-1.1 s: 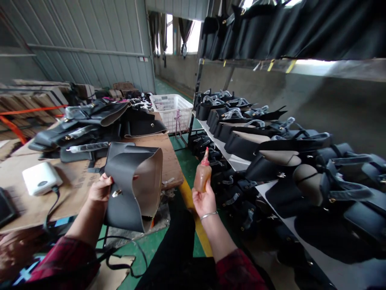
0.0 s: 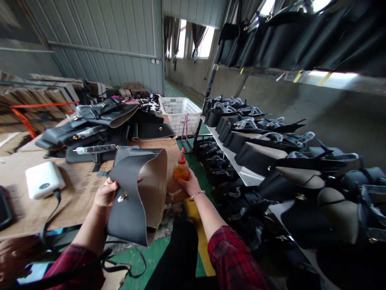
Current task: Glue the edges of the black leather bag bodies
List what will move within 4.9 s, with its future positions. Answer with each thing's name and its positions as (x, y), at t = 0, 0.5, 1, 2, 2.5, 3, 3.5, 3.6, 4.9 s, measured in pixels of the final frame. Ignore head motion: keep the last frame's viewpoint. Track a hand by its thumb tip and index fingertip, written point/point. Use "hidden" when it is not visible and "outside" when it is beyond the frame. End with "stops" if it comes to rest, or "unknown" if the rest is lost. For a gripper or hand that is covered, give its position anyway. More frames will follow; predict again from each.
left hand: (117, 184)/(121, 177) (119, 183)/(122, 176) (123, 187)/(125, 179) (124, 189)/(126, 181) (123, 189)/(126, 183) (125, 189)/(127, 183) (123, 187)/(125, 180) (124, 188)/(126, 181) (126, 187)/(127, 179)
right hand: (176, 179)/(181, 168) (185, 200)/(197, 182) (152, 234)/(172, 199) (155, 229)/(176, 197) (151, 226)/(170, 197) (156, 226)/(174, 195) (168, 212)/(179, 196) (180, 207)/(186, 195) (154, 239)/(158, 229)

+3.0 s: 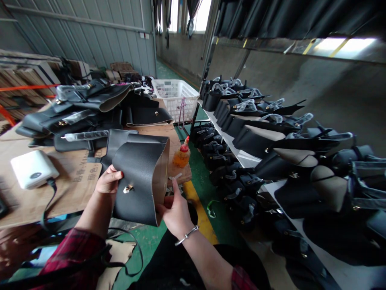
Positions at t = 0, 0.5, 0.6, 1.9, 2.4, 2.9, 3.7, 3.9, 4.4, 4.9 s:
black leather bag body: (139, 176) (138, 176) (139, 175) (140, 175) (137, 173) (132, 174) (143, 154) (146, 175) (144, 175) (145, 167)
glue squeeze bottle with red nozzle: (182, 156) (182, 156) (182, 156) (182, 156) (182, 156) (182, 156) (203, 156) (219, 181) (213, 195) (207, 170)
left hand: (122, 175)/(124, 169) (120, 173)/(121, 166) (121, 173)/(123, 167) (123, 173)/(124, 165) (125, 164)/(129, 158) (126, 146)/(128, 142) (115, 144)/(116, 137) (130, 178)/(130, 172) (128, 178)/(131, 164) (125, 170)/(131, 156)
right hand: (157, 209)/(174, 179) (169, 194)/(179, 180) (181, 189)/(186, 179) (157, 220)/(160, 211) (180, 217)/(186, 218) (185, 169)/(191, 162) (194, 166)/(200, 153) (213, 190)/(215, 171) (209, 202)/(211, 187) (207, 176)/(204, 162)

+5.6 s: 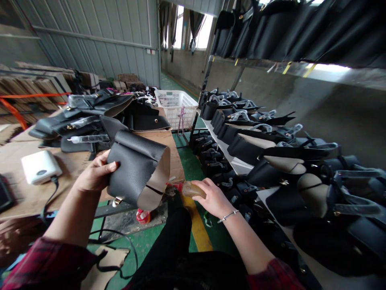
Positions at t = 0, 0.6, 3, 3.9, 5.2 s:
black leather bag body: (136, 167) (131, 173) (131, 147) (145, 185) (146, 197)
glue squeeze bottle with red nozzle: (191, 190) (189, 212) (225, 242) (227, 240) (203, 228)
left hand: (118, 165)/(125, 154) (113, 175)/(118, 160) (109, 124)/(109, 122) (116, 169)/(113, 165) (122, 193)/(120, 190)
right hand: (196, 197)/(190, 183) (193, 220)/(190, 202) (231, 244)/(226, 227) (225, 246)/(225, 225) (204, 235)/(201, 219)

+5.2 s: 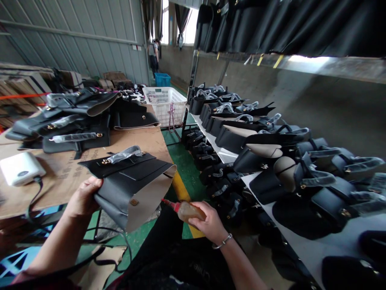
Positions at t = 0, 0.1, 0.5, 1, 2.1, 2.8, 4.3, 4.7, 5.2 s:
black leather bag body: (131, 188) (132, 188) (132, 188) (132, 187) (133, 188) (135, 186) (143, 153) (141, 175) (142, 178)
glue squeeze bottle with red nozzle: (188, 212) (187, 215) (191, 203) (182, 224) (189, 216) (184, 228) (203, 218) (199, 214) (194, 198)
left hand: (106, 184)/(105, 183) (107, 184)/(105, 185) (106, 185)/(104, 186) (107, 187)/(107, 187) (106, 187)/(102, 190) (112, 189)/(108, 188) (112, 141)/(117, 137) (114, 175)/(119, 170) (115, 179)/(120, 173)
right hand: (191, 220)/(188, 206) (189, 223)/(187, 208) (193, 209)/(193, 197) (185, 233)/(182, 217) (191, 222)/(190, 208) (185, 236)/(183, 219) (209, 225)/(206, 210) (201, 218)/(200, 204) (194, 201)/(195, 192)

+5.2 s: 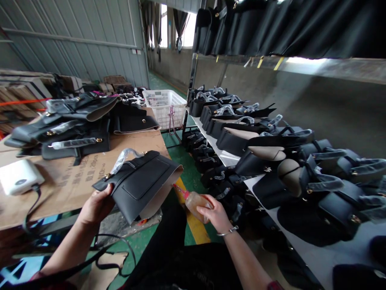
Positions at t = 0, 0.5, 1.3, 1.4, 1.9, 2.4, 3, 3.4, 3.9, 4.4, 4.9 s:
black leather bag body: (142, 184) (143, 184) (145, 184) (145, 184) (146, 185) (146, 184) (148, 186) (148, 185) (149, 182) (144, 187) (154, 178)
glue squeeze bottle with red nozzle: (197, 205) (193, 218) (186, 227) (184, 229) (196, 212) (184, 233) (179, 241) (187, 229) (188, 227) (195, 229) (202, 233)
left hand: (115, 187)/(120, 180) (115, 188)/(120, 180) (117, 188)/(121, 180) (117, 188)/(120, 181) (117, 188)/(121, 182) (118, 187)/(123, 180) (119, 190)/(123, 181) (121, 190)/(124, 182) (123, 186)/(126, 180) (126, 178)/(101, 157) (145, 146)/(144, 144)
right hand: (197, 208)/(198, 198) (192, 222)/(192, 210) (186, 232)/(185, 219) (185, 236)/(184, 222) (195, 215)/(196, 204) (185, 239)/(183, 225) (182, 246)/(179, 231) (186, 233)/(187, 222) (187, 230)/(187, 218) (200, 232)/(197, 220) (209, 237)/(204, 223)

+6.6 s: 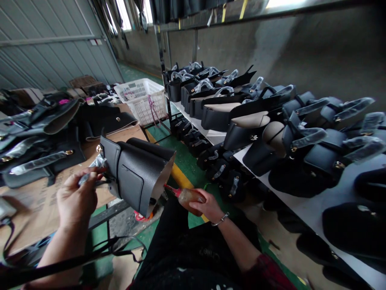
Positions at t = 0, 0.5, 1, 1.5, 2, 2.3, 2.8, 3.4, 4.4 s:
black leather bag body: (138, 173) (139, 174) (140, 172) (139, 172) (140, 173) (141, 174) (120, 140) (118, 184) (128, 170)
glue squeeze bottle with red nozzle: (190, 199) (188, 207) (188, 206) (190, 200) (183, 216) (188, 213) (193, 199) (189, 197) (181, 207)
left hand: (97, 173)/(94, 172) (99, 171)/(95, 170) (100, 171)/(96, 169) (100, 170)/(97, 168) (102, 170)/(98, 169) (102, 169)/(98, 168) (82, 142)/(77, 142) (78, 181)/(72, 183) (86, 176)/(81, 178)
right hand: (189, 205)/(190, 193) (188, 213)/(188, 199) (187, 211)/(187, 199) (189, 206)/(190, 194) (184, 223)/(183, 207) (186, 220)/(186, 205) (193, 203)/(195, 191) (190, 202)/(190, 190) (181, 214)/(181, 199)

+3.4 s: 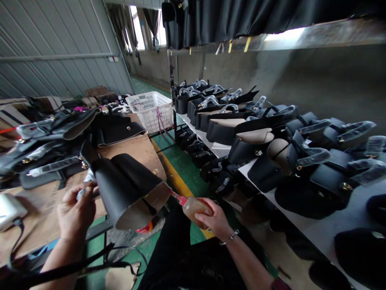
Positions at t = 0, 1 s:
black leather bag body: (128, 190) (139, 177)
glue squeeze bottle with red nozzle: (195, 209) (187, 219)
left hand: (94, 185)/(88, 186) (102, 181)/(97, 182)
right hand: (197, 214)/(196, 201) (186, 226)/(186, 211)

